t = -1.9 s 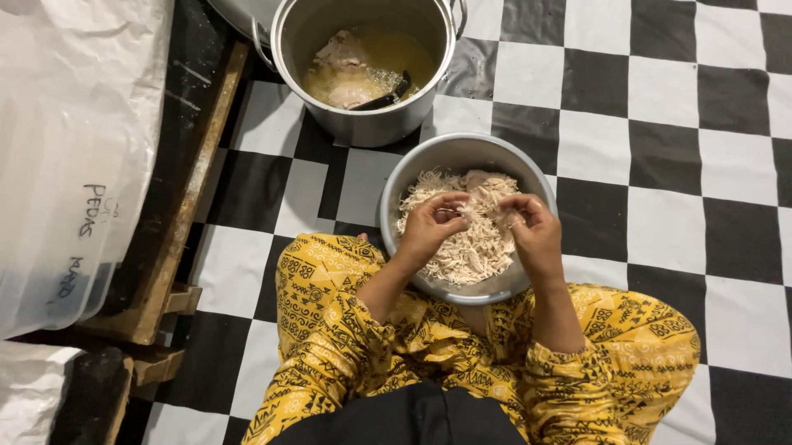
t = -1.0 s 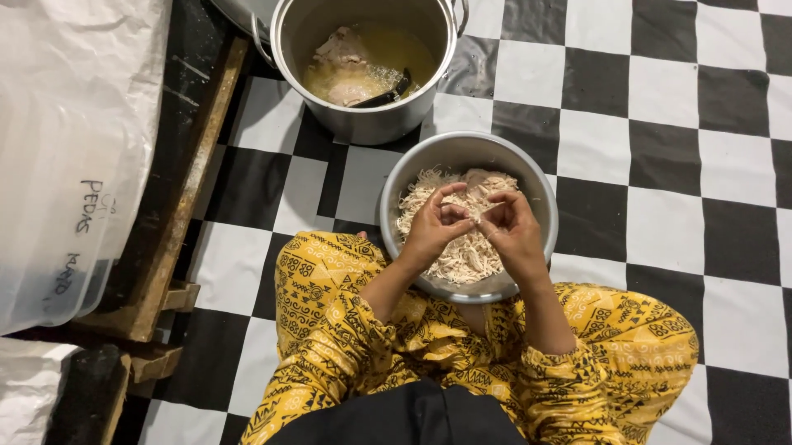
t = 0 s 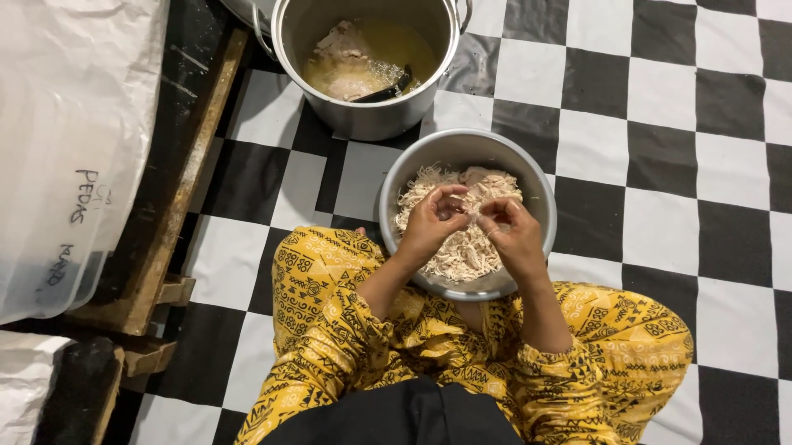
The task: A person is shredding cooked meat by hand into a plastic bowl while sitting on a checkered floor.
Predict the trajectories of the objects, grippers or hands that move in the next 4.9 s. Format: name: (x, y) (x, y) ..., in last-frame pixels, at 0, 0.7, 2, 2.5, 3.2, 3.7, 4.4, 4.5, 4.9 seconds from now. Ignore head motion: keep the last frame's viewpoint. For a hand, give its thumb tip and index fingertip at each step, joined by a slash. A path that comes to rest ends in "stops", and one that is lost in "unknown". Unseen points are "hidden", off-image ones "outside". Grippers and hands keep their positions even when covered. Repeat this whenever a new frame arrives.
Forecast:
left hand: (468, 220)/(461, 188) (470, 223)/(461, 185) (473, 220)/(472, 209) (474, 222)/(476, 210) (480, 221)/(477, 213) (473, 218)/(476, 210) (480, 227)/(476, 219) stops
right hand: (478, 223)/(484, 214) (483, 221)/(485, 207) (493, 230)/(495, 222) (512, 218)/(516, 199) (478, 224)/(497, 199) (501, 218)/(502, 208) (480, 229)/(487, 220) (492, 224)/(495, 212) (481, 229)/(491, 214)

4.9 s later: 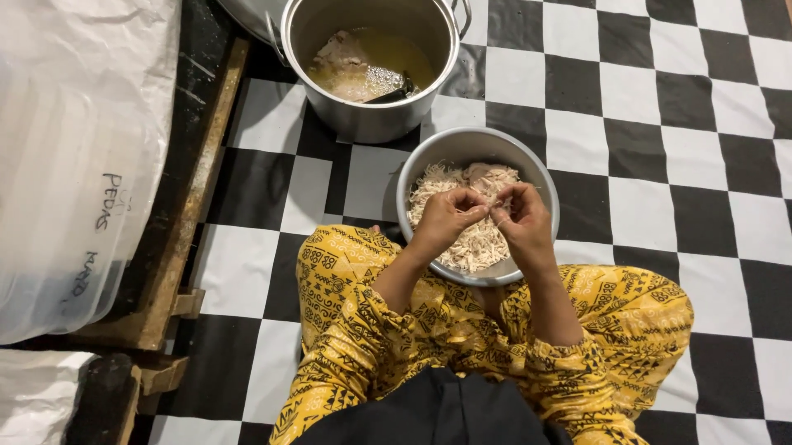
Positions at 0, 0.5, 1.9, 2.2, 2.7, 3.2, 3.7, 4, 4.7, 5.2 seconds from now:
large chunk of cooked chicken: (491, 177) (491, 177) (491, 177) (491, 177) (491, 177) (491, 177) (491, 177) (491, 177) (474, 165) (538, 153)
small strip of cooked chicken: (491, 205) (491, 204) (489, 206) (491, 210) (492, 208) (496, 201) (462, 191) hidden hidden hidden
left hand: (490, 213)/(487, 207) (489, 212)/(485, 205) (486, 213)/(486, 179) (485, 217)/(489, 176) (484, 212)/(476, 164) (488, 206)/(487, 193) (465, 193)/(449, 197) (439, 218)/(435, 210) (414, 183)/(414, 176) (431, 186)/(430, 179)
right hand: (491, 212)/(500, 197) (491, 209)/(499, 193) (514, 215)/(507, 203) (498, 216)/(501, 204) (505, 210)/(506, 201) (502, 214)/(508, 198) (502, 200)/(503, 193) (466, 240)/(459, 233) (461, 185)/(482, 163) (538, 164)/(550, 142)

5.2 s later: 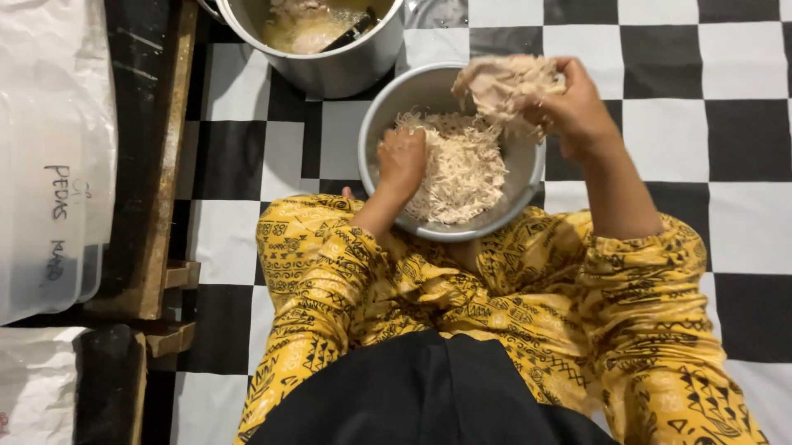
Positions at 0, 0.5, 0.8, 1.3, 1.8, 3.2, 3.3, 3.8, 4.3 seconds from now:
large chunk of cooked chicken: (509, 90) (510, 114) (516, 108) (473, 142) (461, 157) (472, 161) stops
left hand: (420, 143)/(419, 136) (436, 99)/(452, 116) (413, 159)/(410, 149) (448, 152)/(445, 119) (400, 142)/(403, 133) (422, 168)/(416, 153) (427, 172)/(419, 157) (422, 174)/(416, 160) (426, 182)/(421, 173)
right hand: (523, 101)/(538, 72) (516, 127)/(525, 94) (513, 115)/(528, 95) (468, 154)/(479, 115) (455, 170)/(467, 126) (437, 173)/(436, 161) (430, 177)/(430, 159) (438, 166)/(436, 159) (444, 170)/(437, 163)

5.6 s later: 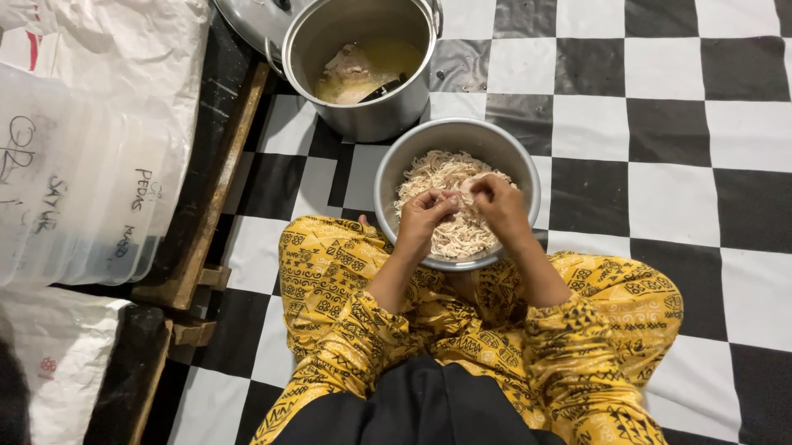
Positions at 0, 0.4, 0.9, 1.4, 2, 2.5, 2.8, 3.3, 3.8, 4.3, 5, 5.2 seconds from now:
left hand: (455, 202)/(451, 196) (453, 207)/(448, 199) (454, 204)/(448, 190) (447, 202)/(443, 194) (451, 208)/(447, 199) (454, 206)/(449, 198) (459, 217)/(456, 205) (443, 199)/(444, 195) (458, 206)/(453, 198) (447, 200)/(444, 196) (456, 212)/(454, 206) (441, 202)/(443, 198)
right hand: (475, 199)/(471, 193) (459, 212)/(457, 201) (464, 212)/(461, 184) (479, 198)/(473, 191) (458, 216)/(457, 205) (465, 209)/(469, 195) (464, 215)/(466, 205) (474, 201)/(474, 202) (455, 214)/(458, 203) (471, 200)/(478, 202) (462, 215)/(461, 205) (471, 195)/(474, 190)

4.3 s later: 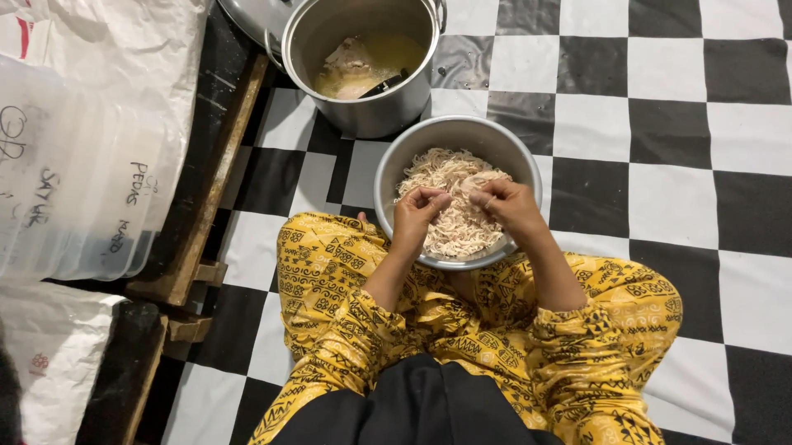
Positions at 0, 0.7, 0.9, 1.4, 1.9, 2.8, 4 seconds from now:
large chunk of cooked chicken: (486, 183) (486, 183) (486, 183) (486, 183) (486, 183) (507, 172) (469, 175)
left hand: (446, 197)/(443, 193) (455, 209)/(453, 203) (440, 199)/(442, 194) (455, 205)/(452, 200) (439, 203)/(447, 191) (504, 203)/(502, 164) (473, 194)/(463, 190)
right hand: (470, 197)/(477, 200) (461, 212)/(461, 202) (471, 193)/(474, 187) (458, 212)/(459, 204) (465, 201)/(461, 192) (527, 174)/(524, 166) (470, 206)/(477, 158)

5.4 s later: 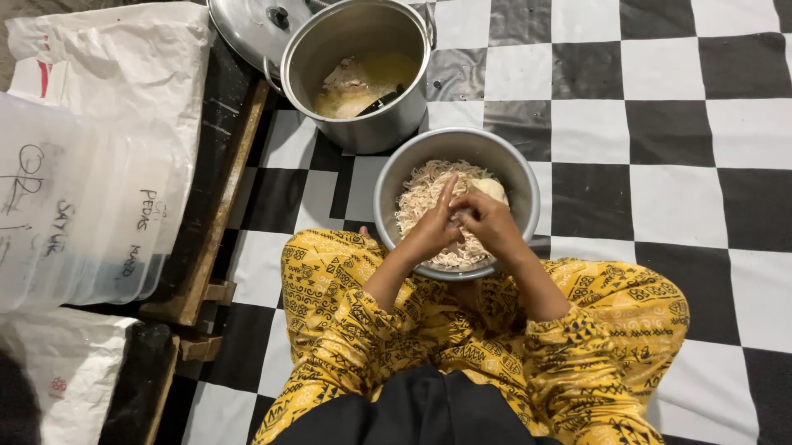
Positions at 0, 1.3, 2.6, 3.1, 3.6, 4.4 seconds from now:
left hand: (465, 237)/(459, 169) (464, 212)/(460, 204) (448, 208)/(446, 187) (460, 210)/(456, 201) (458, 209)/(452, 198) (464, 214)/(458, 200)
right hand: (458, 221)/(450, 209) (469, 210)/(465, 200) (466, 209)/(473, 202) (459, 212)/(458, 198) stops

